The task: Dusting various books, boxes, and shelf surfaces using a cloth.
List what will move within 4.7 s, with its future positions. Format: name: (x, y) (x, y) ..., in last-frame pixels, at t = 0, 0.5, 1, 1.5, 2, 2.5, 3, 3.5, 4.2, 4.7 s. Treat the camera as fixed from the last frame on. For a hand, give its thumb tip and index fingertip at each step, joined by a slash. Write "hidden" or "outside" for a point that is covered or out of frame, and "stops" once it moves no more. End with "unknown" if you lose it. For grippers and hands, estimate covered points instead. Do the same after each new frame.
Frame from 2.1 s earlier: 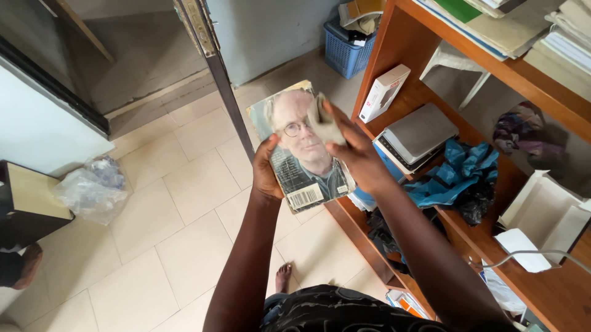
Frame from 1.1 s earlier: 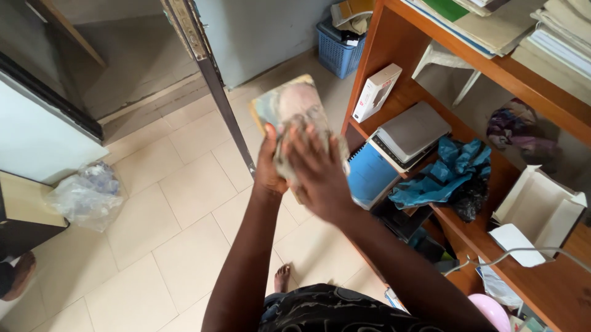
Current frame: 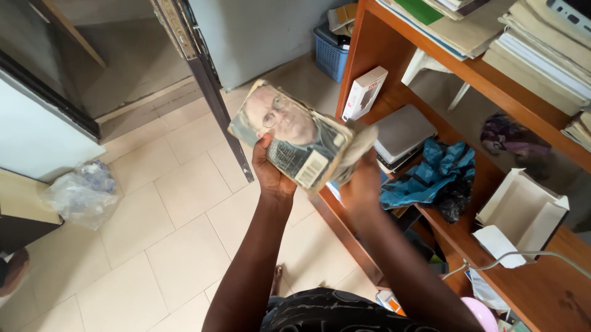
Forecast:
worn paperback book: (290, 136) (320, 152) (336, 185) (301, 174) (269, 195) (259, 225) (235, 232) (238, 243) (233, 258) (220, 251)
beige dusting cloth: (356, 152) (363, 170) (378, 165) (364, 194) (272, 212) (262, 186) (242, 239) (225, 229) (232, 207) (232, 221)
left hand: (267, 134)/(276, 123) (308, 137)/(296, 124) (326, 163)/(312, 142) (281, 161)/(272, 152) (232, 176)/(256, 165) (224, 201)/(238, 181) (181, 225)/(221, 195) (178, 230)/(221, 207) (183, 234)/(218, 207) (168, 235)/(204, 205)
right hand: (359, 143)/(354, 129) (366, 149)/(344, 145) (375, 155)/(348, 153) (376, 182)/(355, 177) (308, 166)/(308, 146) (240, 211)/(243, 173) (229, 276)/(225, 235) (200, 268)/(198, 229) (206, 239)/(214, 198) (209, 264)/(218, 213)

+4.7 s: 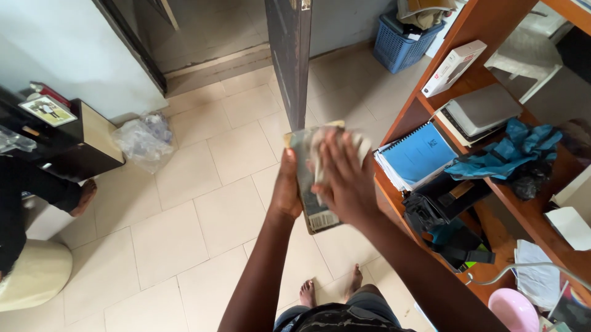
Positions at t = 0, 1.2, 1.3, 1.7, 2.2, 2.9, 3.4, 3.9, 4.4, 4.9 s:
worn paperback book: (321, 177) (321, 174) (320, 175) (318, 175) (308, 173) (311, 173) (310, 171) (337, 176) (368, 200) (452, 202)
beige dusting cloth: (338, 152) (350, 154) (349, 156) (363, 163) (354, 185) (351, 162) (379, 190) (377, 205) (428, 214) (480, 225)
left hand: (288, 150)/(307, 138) (277, 148)/(305, 141) (279, 148)/(307, 141) (277, 148)/(300, 142) (264, 148)/(298, 138) (272, 144)/(299, 140) (264, 148)/(291, 140) (295, 148)/(321, 140) (342, 158)/(364, 160) (479, 217)/(455, 193)
right hand: (313, 185)/(323, 145) (350, 153)/(336, 146) (350, 159)/(339, 151) (360, 165)/(364, 135) (355, 203)/(342, 181) (356, 176)/(341, 157) (385, 209)/(363, 199) (375, 189)/(357, 182) (390, 201)/(365, 197) (453, 211)/(430, 198)

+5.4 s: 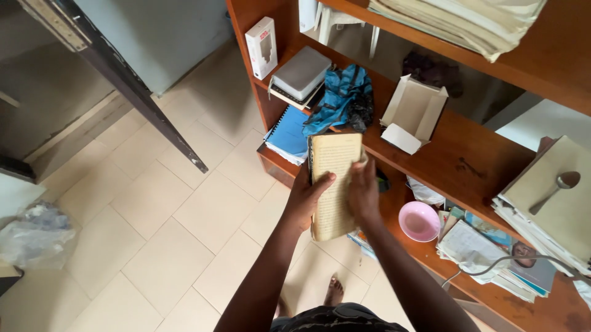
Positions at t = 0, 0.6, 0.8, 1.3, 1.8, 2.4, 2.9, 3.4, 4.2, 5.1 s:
worn paperback book: (334, 186) (379, 189) (382, 191) (357, 163) (328, 126) (317, 109) (321, 108) (320, 111) (331, 114) (395, 146)
beige dusting cloth: (361, 164) (393, 179) (393, 183) (379, 173) (362, 155) (343, 136) (346, 135) (345, 136) (353, 143) (409, 170)
crumpled blue and black plastic bags: (343, 100) (343, 100) (343, 100) (343, 100) (355, 95) (362, 119) (367, 127) (385, 107) (424, 127) (496, 172)
open white cardboard box: (413, 113) (413, 113) (413, 113) (413, 113) (413, 113) (413, 113) (413, 113) (413, 113) (434, 143) (499, 186)
left hand: (333, 174)/(326, 153) (344, 180)/(356, 173) (345, 183)/(359, 176) (330, 163)/(342, 158) (309, 131)/(320, 131) (302, 117)/(313, 120) (305, 116)/(317, 119) (303, 118)/(313, 121) (313, 121)/(324, 126) (368, 147)/(377, 152)
right hand: (357, 162)/(360, 149) (397, 171)/(395, 168) (395, 176)/(395, 175) (380, 162)/(375, 163) (346, 132)/(363, 105) (355, 146)/(354, 136) (361, 153)/(357, 142) (392, 122)/(394, 113) (398, 147)/(413, 143) (455, 188)/(480, 183)

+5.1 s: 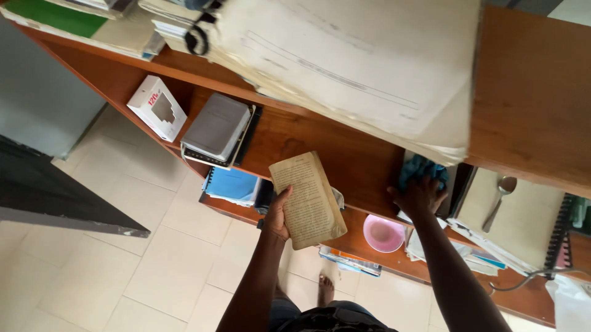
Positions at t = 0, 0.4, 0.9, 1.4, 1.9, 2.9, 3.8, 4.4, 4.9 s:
worn paperback book: (307, 200) (349, 204) (364, 202) (371, 205) (378, 186) (373, 175) stops
beige dusting cloth: (338, 198) (357, 200) (380, 203) (387, 234) (390, 223) (328, 178) (338, 185) (331, 187) (340, 163)
open white cardboard box: (428, 189) (433, 205) stops
left hand: (289, 187)/(302, 184) (318, 190)/(332, 189) (332, 186)/(341, 184) (346, 187)/(343, 182) (347, 192)/(344, 177) (275, 189)/(268, 167) (272, 187)/(278, 173) stops
right hand: (392, 191)/(413, 178) (357, 193)/(351, 192) (382, 185)/(364, 184) (368, 202)/(367, 191) (381, 190)/(394, 178) (311, 194)/(319, 171) (318, 200)/(321, 179) (311, 208)/(313, 184) (314, 172)/(325, 153)

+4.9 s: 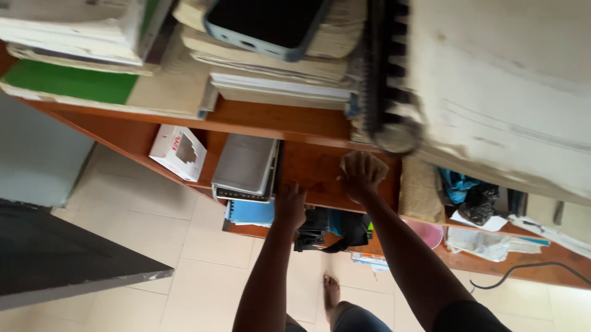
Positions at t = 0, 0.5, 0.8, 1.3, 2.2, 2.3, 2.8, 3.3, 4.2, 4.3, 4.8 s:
beige dusting cloth: (364, 167) (351, 190) (386, 184) (372, 179) (347, 170) (342, 171) (325, 176) (370, 169) (355, 185) (346, 183) (324, 161)
left hand: (301, 208)/(305, 190) (302, 202)/(306, 182) (311, 198)/(311, 193) (324, 179)/(325, 169) (333, 173)/(333, 163) (335, 184)/(337, 161) (319, 187)/(315, 168) (363, 179)/(363, 161) (342, 204)/(346, 183) (334, 200)/(337, 181) (305, 182)/(310, 163)
right hand: (338, 181)/(345, 159) (326, 206)/(334, 182) (355, 190)/(370, 172) (362, 161)/(378, 146) (321, 190)/(326, 163) (328, 194)/(330, 170) (314, 199)/(317, 171) (353, 193)/(364, 162) (335, 206)/(350, 180) (323, 204)/(338, 176) (311, 182)/(319, 159)

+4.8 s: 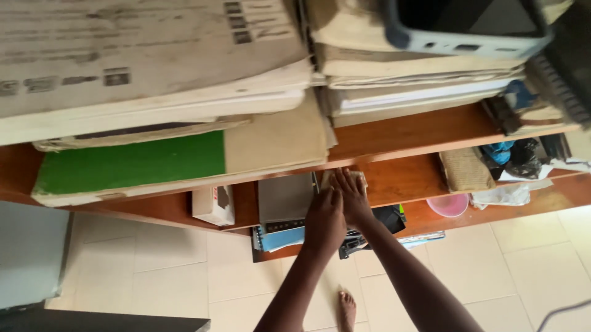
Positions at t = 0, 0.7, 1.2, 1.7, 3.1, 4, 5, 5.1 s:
beige dusting cloth: (344, 181) (340, 178) (340, 216) (277, 206) (276, 203) (282, 225) (323, 234) (323, 232)
grey book: (284, 197) (292, 195) (290, 198) (280, 212) (277, 209) (273, 211) (282, 247) (282, 244)
left hand: (339, 211)/(338, 189) (287, 191)/(269, 169) (287, 193)/(255, 173) (267, 231)/(257, 193) (264, 221)/(255, 206) (271, 222)/(273, 210) (269, 247)/(261, 225) (271, 244)/(253, 217)
right hand: (331, 205)/(332, 178) (325, 187)/(322, 174) (334, 214)/(326, 198) (274, 221)/(263, 203) (265, 226)/(261, 194) (273, 252)/(272, 216) (325, 230)/(307, 226) (324, 234)/(308, 222)

